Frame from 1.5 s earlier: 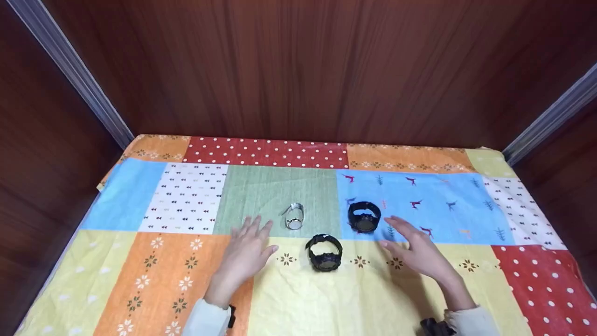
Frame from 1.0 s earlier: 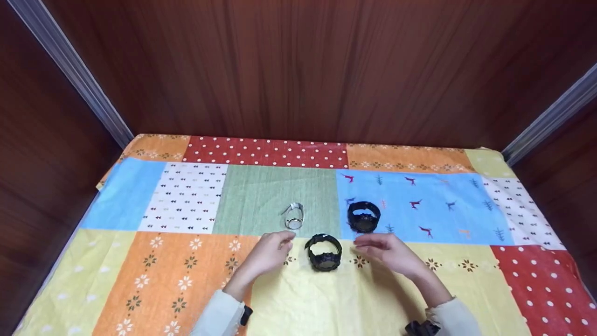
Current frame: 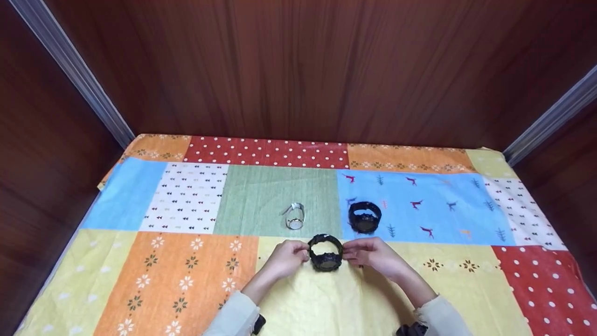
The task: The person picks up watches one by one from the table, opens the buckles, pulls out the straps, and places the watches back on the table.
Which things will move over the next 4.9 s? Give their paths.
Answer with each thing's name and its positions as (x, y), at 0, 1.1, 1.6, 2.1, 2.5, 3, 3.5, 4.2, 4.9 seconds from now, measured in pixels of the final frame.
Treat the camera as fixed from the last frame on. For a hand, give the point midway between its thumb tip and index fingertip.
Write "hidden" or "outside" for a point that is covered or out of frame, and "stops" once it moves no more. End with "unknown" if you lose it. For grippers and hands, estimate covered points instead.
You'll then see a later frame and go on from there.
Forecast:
black digital wristwatch: (326, 255) (328, 252) (327, 233) (328, 228) (329, 220) (330, 219) (333, 222) stops
left hand: (313, 248) (316, 243) (316, 226) (317, 219) (318, 212) (318, 209) (325, 214) (326, 216) (333, 215)
right hand: (353, 249) (353, 243) (356, 226) (357, 219) (359, 214) (357, 214) (356, 214) (355, 216) (343, 215)

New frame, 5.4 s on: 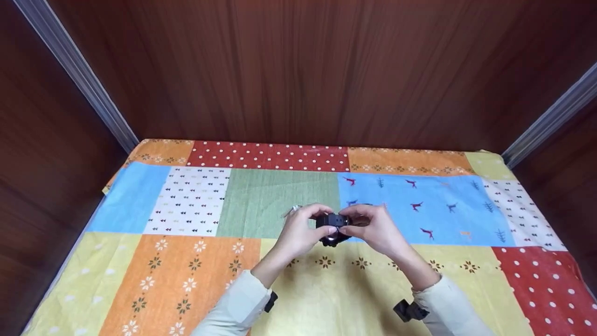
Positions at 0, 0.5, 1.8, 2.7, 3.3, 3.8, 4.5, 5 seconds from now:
left hand: (339, 216) (340, 218) (332, 222) (331, 222) (332, 224) stops
right hand: (343, 219) (344, 221) (349, 222) (346, 221) (339, 225) (338, 225) (339, 231) (338, 230)

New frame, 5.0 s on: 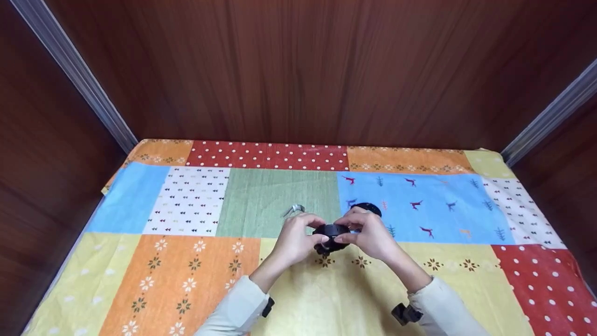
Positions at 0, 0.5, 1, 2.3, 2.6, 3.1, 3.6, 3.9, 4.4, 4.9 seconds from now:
left hand: (331, 228) (331, 228) (329, 228) (325, 230) (325, 231) (328, 231) (338, 230) (341, 230) stops
right hand: (338, 229) (340, 229) (342, 227) (350, 225) (351, 226) (353, 227) (349, 228) stops

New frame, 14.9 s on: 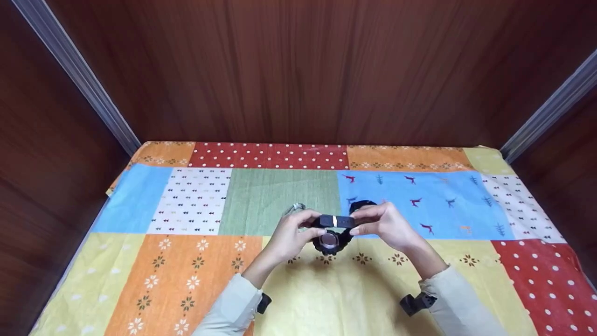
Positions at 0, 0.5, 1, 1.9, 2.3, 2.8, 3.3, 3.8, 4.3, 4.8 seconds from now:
left hand: (330, 221) (329, 222) (328, 224) (327, 225) (324, 224) (322, 224) (322, 226) (322, 225) (320, 226) (309, 222)

